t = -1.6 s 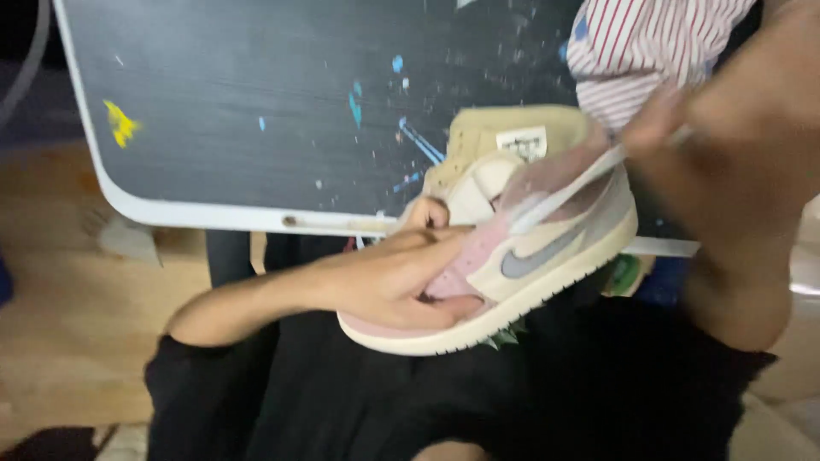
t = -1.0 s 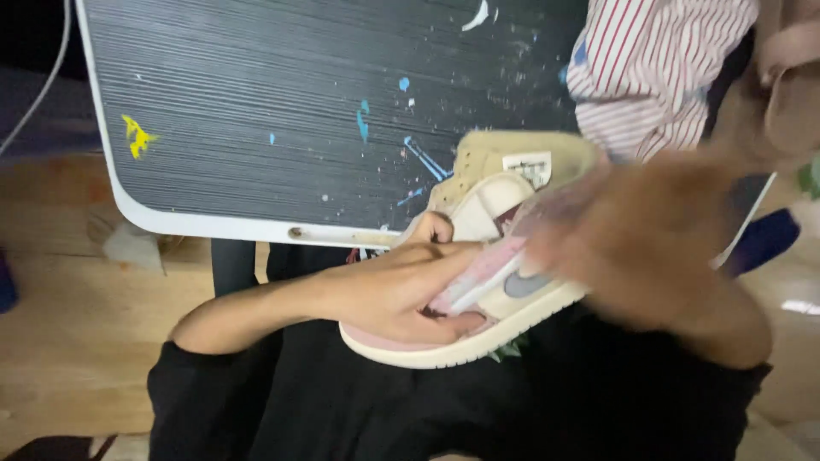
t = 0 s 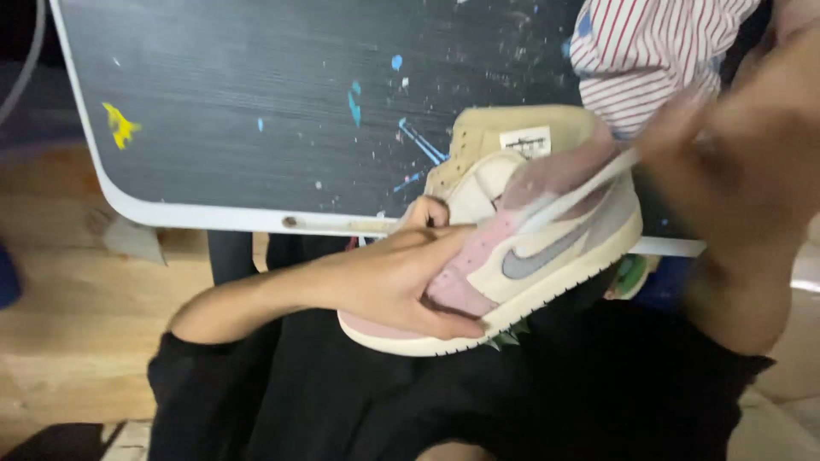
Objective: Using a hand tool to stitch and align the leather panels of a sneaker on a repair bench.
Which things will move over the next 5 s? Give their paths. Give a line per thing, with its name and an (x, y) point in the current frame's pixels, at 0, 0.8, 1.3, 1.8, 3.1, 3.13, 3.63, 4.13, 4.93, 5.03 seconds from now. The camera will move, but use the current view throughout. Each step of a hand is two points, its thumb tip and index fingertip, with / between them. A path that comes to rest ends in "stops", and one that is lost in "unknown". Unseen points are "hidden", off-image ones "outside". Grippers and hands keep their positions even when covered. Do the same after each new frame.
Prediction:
pink and cream high-top sneaker: (502, 243) (485, 250) (503, 248) (499, 245) (502, 230) (503, 231) (491, 236) (513, 246) (515, 237) (514, 248)
white toothbrush: (602, 177) (512, 258) (595, 234) (587, 222) (582, 214) (582, 215) (575, 214) (507, 322) (598, 270) (512, 337)
left hand: (473, 342)/(513, 224) (472, 335)/(511, 215) (513, 240)/(472, 246) (453, 188)/(470, 200) (437, 398)/(512, 307) (435, 408)/(510, 317) (396, 293)/(410, 207) (450, 360)/(441, 302) (436, 314)/(432, 299) (435, 308)/(430, 298)
right hand: (606, 126)/(768, 95) (630, 111)/(739, 65) (672, 156)/(653, 196) (669, 148)/(651, 184) (675, 134)/(656, 180) (673, 135)/(655, 183) (662, 137)/(661, 186) (576, 256)/(597, 222) (635, 238)/(740, 231) (655, 205)/(735, 208)

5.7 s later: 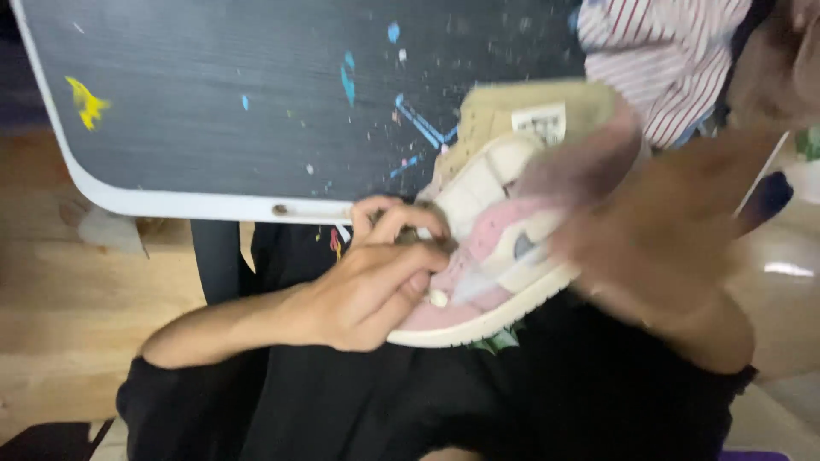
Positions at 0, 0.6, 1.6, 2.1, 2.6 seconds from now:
pink and cream high-top sneaker: (515, 220) (520, 215) (514, 215) (503, 215) (501, 205)
white toothbrush: (515, 265) (563, 219) (615, 178) (658, 213) hidden
left hand: (424, 270)/(443, 271) (403, 272)/(448, 269) (409, 264)/(452, 263) (411, 215)/(429, 200) (323, 386)/(392, 338)
right hand: (603, 145)/(732, 85) (626, 181)/(719, 149) (692, 124)/(755, 152) (765, 115)/(735, 132) unknown

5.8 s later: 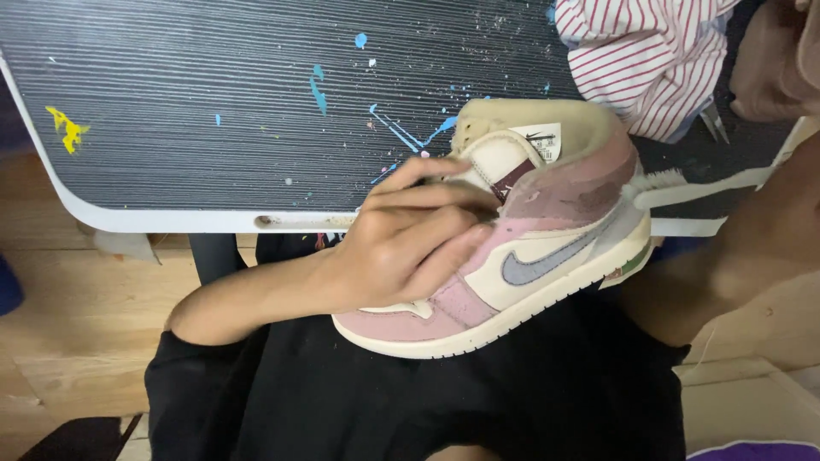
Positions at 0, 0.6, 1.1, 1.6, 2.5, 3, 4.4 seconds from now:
white toothbrush: hidden hidden hidden (564, 247) (569, 246) (577, 241) (715, 184)
left hand: (488, 230)/(477, 238) (457, 208)/(459, 220) (437, 202)/(440, 232) (471, 315)/(448, 274) (498, 298)/(507, 237) (496, 290)/(509, 239) (490, 288)/(517, 241)

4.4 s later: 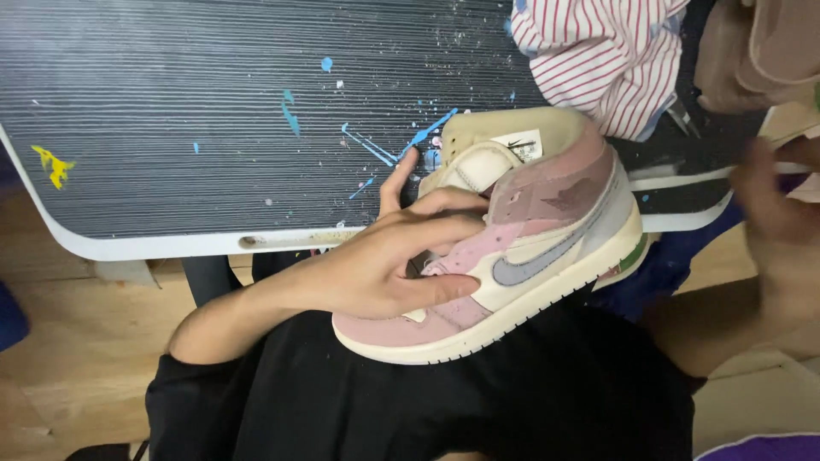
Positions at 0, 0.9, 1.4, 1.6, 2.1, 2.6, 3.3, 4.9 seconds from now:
pink and cream high-top sneaker: (502, 243) (480, 237) (479, 234) (416, 162) (388, 166) (75, 228) (84, 236) (456, 258)
left hand: (473, 294)/(497, 246) (460, 295)/(476, 245) (449, 291)/(459, 239) (378, 260)/(372, 231) (349, 236)/(340, 224) (166, 266)/(158, 236) (200, 324)/(194, 309) (438, 308)/(449, 264)
right hand: (758, 134)/(765, 181) (476, 258)/(490, 240) (646, 278)/(638, 283) (514, 298)/(518, 291) (494, 256)/(488, 241) (515, 206)/(511, 194) (526, 234)/(523, 223) (703, 420)/(671, 386)

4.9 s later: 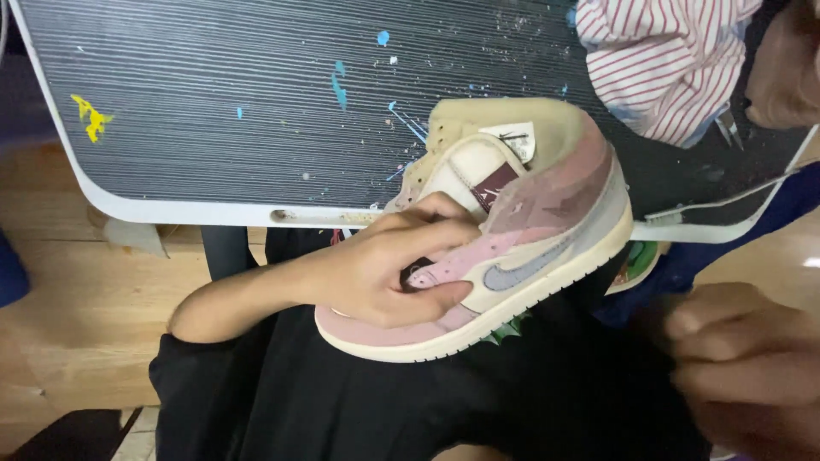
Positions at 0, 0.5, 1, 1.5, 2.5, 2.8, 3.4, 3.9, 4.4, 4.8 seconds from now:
pink and cream high-top sneaker: (489, 243) (487, 235) (486, 231) stops
thin metal needle tool: hidden (549, 304) (515, 262) (510, 265) (506, 268) (511, 264) (505, 267) (505, 269) (502, 268) (493, 271)
left hand: (467, 292)/(483, 249) (474, 283)/(452, 255) (471, 276)/(458, 254) (472, 277)/(457, 256) (470, 277)/(445, 260) (469, 276)/(446, 261) (470, 277)/(446, 261) (473, 275)/(456, 258) (471, 274)/(448, 258) (469, 275)/(448, 259)
right hand: (721, 421)/(687, 388) (515, 288)/(550, 291) (521, 269)/(559, 302) (517, 278)/(546, 299) (514, 284)/(543, 308) (516, 283)/(546, 306) (516, 283)/(545, 310) (520, 275)/(540, 305) (507, 286)/(535, 313) (504, 290)/(535, 315)

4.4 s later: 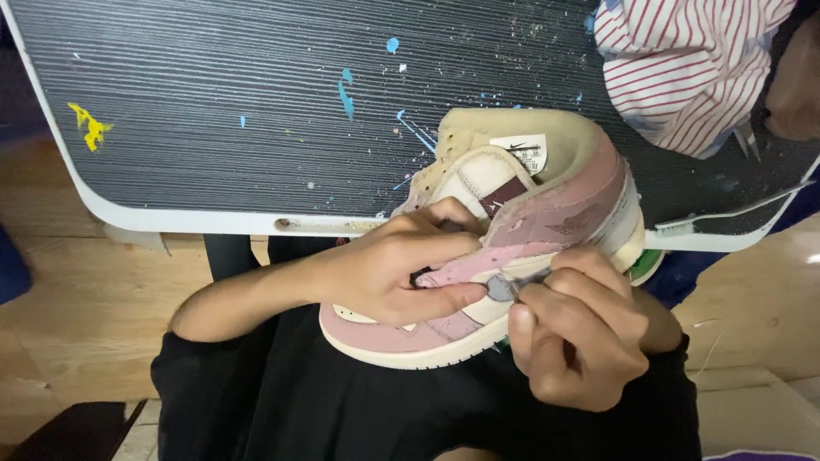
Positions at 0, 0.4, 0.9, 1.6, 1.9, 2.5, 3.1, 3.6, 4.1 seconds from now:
right hand: (520, 311)/(548, 339) (516, 315)/(547, 341) (529, 301)/(568, 345) (533, 296)/(558, 334) (524, 307)/(549, 344) (527, 303)/(550, 341) (520, 305)/(545, 340) (523, 303)/(548, 335) (524, 293)/(544, 339)

